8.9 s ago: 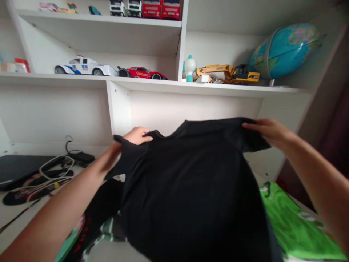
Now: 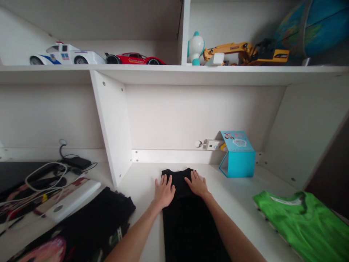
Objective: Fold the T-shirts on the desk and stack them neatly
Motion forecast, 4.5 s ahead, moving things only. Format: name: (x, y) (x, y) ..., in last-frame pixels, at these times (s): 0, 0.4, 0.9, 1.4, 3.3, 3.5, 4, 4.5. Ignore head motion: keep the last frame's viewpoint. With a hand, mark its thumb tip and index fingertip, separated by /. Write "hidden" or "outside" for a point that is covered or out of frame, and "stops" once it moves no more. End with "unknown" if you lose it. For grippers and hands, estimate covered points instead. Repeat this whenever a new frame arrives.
black T-shirt with white lettering: (188, 222) (188, 222) (188, 222) (189, 231) (197, 252) (193, 227) (190, 223) (201, 166)
left hand: (173, 185)/(171, 175) (174, 183)/(170, 174) outside outside outside (177, 201)/(178, 198) (171, 192)/(172, 187) (177, 165)/(179, 160)
right hand: (186, 178)/(191, 172) (193, 229)/(194, 201) outside outside unknown

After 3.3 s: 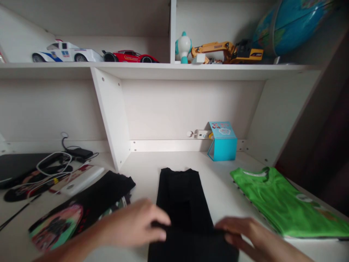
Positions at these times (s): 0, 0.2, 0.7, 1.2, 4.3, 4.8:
black T-shirt with white lettering: (185, 215) (185, 201) (183, 199) (190, 151) (194, 204) (194, 204)
left hand: (164, 225)/(169, 224) (169, 176)/(170, 174) (165, 174)/(166, 170) (167, 147)/(170, 144) unknown

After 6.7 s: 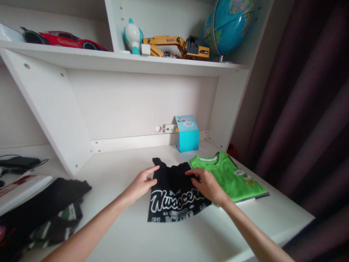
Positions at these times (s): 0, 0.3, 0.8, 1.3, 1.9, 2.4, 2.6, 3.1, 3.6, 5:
black T-shirt with white lettering: (176, 191) (222, 171) (210, 179) stops
black T-shirt with colorful print: (38, 211) (38, 211) (38, 211) outside outside outside (22, 205) (79, 138) (102, 178) (132, 198)
left hand: (157, 181)/(159, 167) (199, 167)/(196, 153) (178, 200)/(181, 184) (75, 196)/(78, 189) (45, 170)/(59, 167) (37, 117)/(52, 122) (73, 109)/(82, 115) outside (15, 91)/(34, 95) (107, 172)/(111, 164)
right hand: (195, 179)/(186, 174) (238, 160)/(230, 155) (229, 183)/(218, 181) unknown

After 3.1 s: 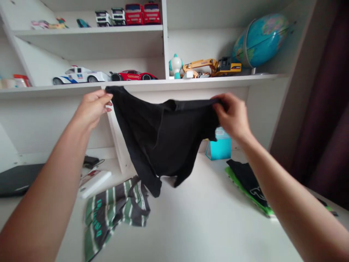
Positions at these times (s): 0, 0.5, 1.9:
black T-shirt with colorful print: (166, 138) (195, 162) (181, 193)
left hand: (112, 94)/(115, 100) (128, 110)/(133, 111) (151, 170)/(153, 164)
right hand: (214, 105)/(211, 101) (234, 87)/(233, 95) unknown

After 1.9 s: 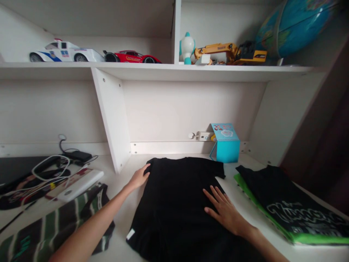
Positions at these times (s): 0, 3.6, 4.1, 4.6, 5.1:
black T-shirt with colorful print: (185, 207) (198, 212) (190, 212) stops
left hand: (149, 173)/(151, 165) (168, 160)/(166, 153) (167, 173)/(164, 165) (174, 179)/(172, 170) (169, 175)/(168, 168)

